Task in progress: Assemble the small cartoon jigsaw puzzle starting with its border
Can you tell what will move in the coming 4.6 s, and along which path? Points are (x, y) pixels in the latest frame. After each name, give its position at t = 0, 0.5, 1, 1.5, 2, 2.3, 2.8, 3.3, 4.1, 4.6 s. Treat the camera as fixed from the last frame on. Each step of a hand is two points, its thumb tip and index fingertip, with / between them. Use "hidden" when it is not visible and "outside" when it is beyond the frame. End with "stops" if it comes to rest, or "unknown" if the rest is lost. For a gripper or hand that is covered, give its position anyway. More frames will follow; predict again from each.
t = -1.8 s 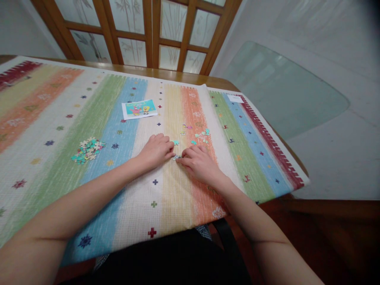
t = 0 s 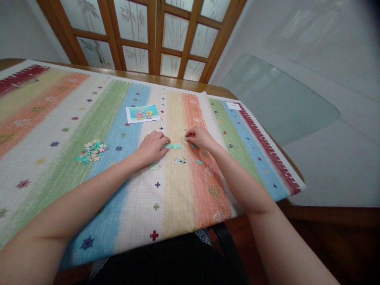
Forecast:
pale green puzzle edge piece: (186, 139) (181, 142) (176, 149) (174, 156) (174, 160) stops
left hand: (168, 148)/(169, 144) (173, 147)/(175, 143) (175, 149)/(173, 152) (172, 153)/(170, 156) (172, 157)/(167, 160) (171, 157)/(167, 161) (173, 158)/(168, 160) (174, 159)/(168, 160) (173, 157)/(168, 156) (167, 149)/(166, 148)
right hand: (187, 139)/(186, 138) (183, 144)/(184, 142) (186, 146)/(185, 146) (199, 150)/(198, 151) (184, 165)/(179, 164) (183, 166)/(178, 165) (184, 167)/(178, 165) (183, 168)/(178, 165) (187, 159)/(183, 158) (187, 131)/(188, 131)

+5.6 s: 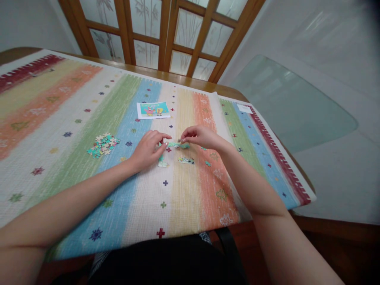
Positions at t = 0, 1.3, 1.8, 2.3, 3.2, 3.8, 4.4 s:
yellowish puzzle edge piece: (179, 142) (177, 158) (177, 159) (177, 159) (178, 160) (178, 159) hidden
left hand: (167, 144)/(170, 141) (176, 157)/(171, 161) (177, 157)/(170, 160) (177, 157)/(170, 161) (176, 161)/(176, 157) (178, 162)/(179, 157) (180, 162)/(183, 161)
right hand: (183, 140)/(181, 142) (187, 166)/(183, 166) (187, 167)/(183, 167) (186, 168)/(182, 167) (191, 163)/(187, 161) (194, 160)/(189, 159) (206, 149)/(204, 149)

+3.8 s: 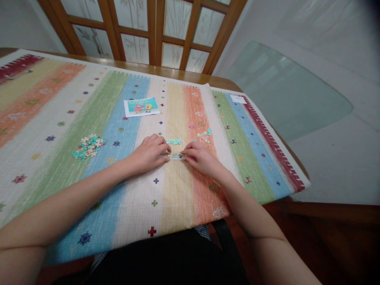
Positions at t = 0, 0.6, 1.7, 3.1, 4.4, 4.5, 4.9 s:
short strip of joined puzzle edge pieces: (176, 157) (178, 157) (178, 157) (170, 159) (167, 161) stops
yellowish puzzle edge piece: (170, 156) hidden (168, 156) (166, 158) (159, 161) stops
left hand: (169, 158)/(170, 154) (171, 159)/(174, 157) (153, 138)/(158, 135) (156, 166)/(155, 160) stops
right hand: (185, 155)/(181, 155) (198, 144)/(196, 143) (193, 144)/(192, 142) (169, 160)/(168, 158) (168, 168)/(160, 164) (168, 168)/(161, 164) (172, 159)/(164, 158)

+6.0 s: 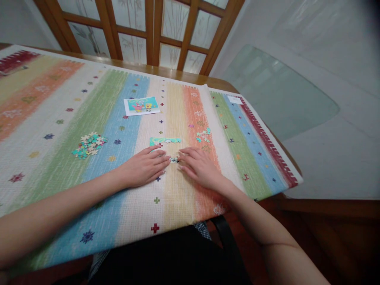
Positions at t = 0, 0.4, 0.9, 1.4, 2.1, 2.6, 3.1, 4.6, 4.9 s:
pink puzzle piece: (191, 125) (191, 125) (191, 126) (191, 123) (167, 150) (165, 153) stops
left hand: (166, 171)/(172, 163) (171, 164)/(170, 164) (170, 163)/(171, 163) (166, 154)/(171, 153) (157, 152)/(160, 150) (162, 159)/(161, 154) (161, 159)/(162, 155) stops
right hand: (182, 166)/(179, 159) (203, 137)/(200, 135) (193, 126)/(193, 127) (190, 127)/(191, 125) (166, 151)/(169, 154) (165, 154)/(167, 156) (164, 154)/(167, 154) (170, 161)/(167, 160) (171, 157)/(166, 157)

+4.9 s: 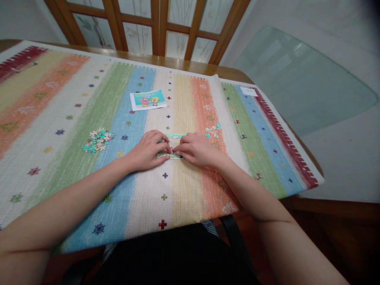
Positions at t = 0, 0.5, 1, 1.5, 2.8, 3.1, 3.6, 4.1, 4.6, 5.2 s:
whitish-green puzzle piece: hidden hidden hidden hidden (217, 135) (223, 131) (218, 132) (214, 127) (208, 128) (190, 156)
left hand: (169, 157)/(170, 154) (168, 157)/(170, 153) (168, 157)/(170, 152) (168, 157)/(170, 152) (168, 157)/(171, 153) (168, 157)/(171, 153) (168, 157)/(171, 153) (168, 157)/(171, 153) (168, 157)/(171, 153) (176, 169)/(186, 159)
right hand: (179, 154)/(174, 153) (186, 148)/(181, 146) (210, 137)/(209, 138) (207, 136)/(209, 137) (221, 136)/(217, 135) (225, 135)/(221, 130) (220, 135)/(216, 134) (214, 127)/(215, 127) (208, 126)/(212, 123) (191, 158)/(187, 155)

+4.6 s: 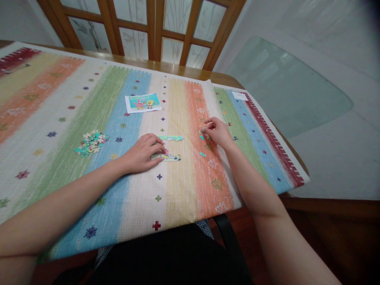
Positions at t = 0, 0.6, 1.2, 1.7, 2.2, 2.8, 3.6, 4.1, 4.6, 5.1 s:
whitish-green puzzle piece: (202, 131) (184, 158) stops
left hand: (162, 158)/(165, 154) (170, 170)/(180, 160) (169, 170)/(178, 162) (169, 170)/(179, 161) (170, 169)/(179, 162) (170, 169)/(180, 162) (172, 169)/(181, 162) (173, 168)/(182, 162) stops
right hand: (202, 129)/(205, 125) (185, 159)/(181, 157) (186, 159)/(182, 158) (186, 162)/(181, 160) (186, 172)/(184, 163) (185, 171)/(183, 164) (188, 169)/(184, 166) (215, 145)/(209, 145) (202, 138)/(202, 139) (200, 139)/(201, 137)

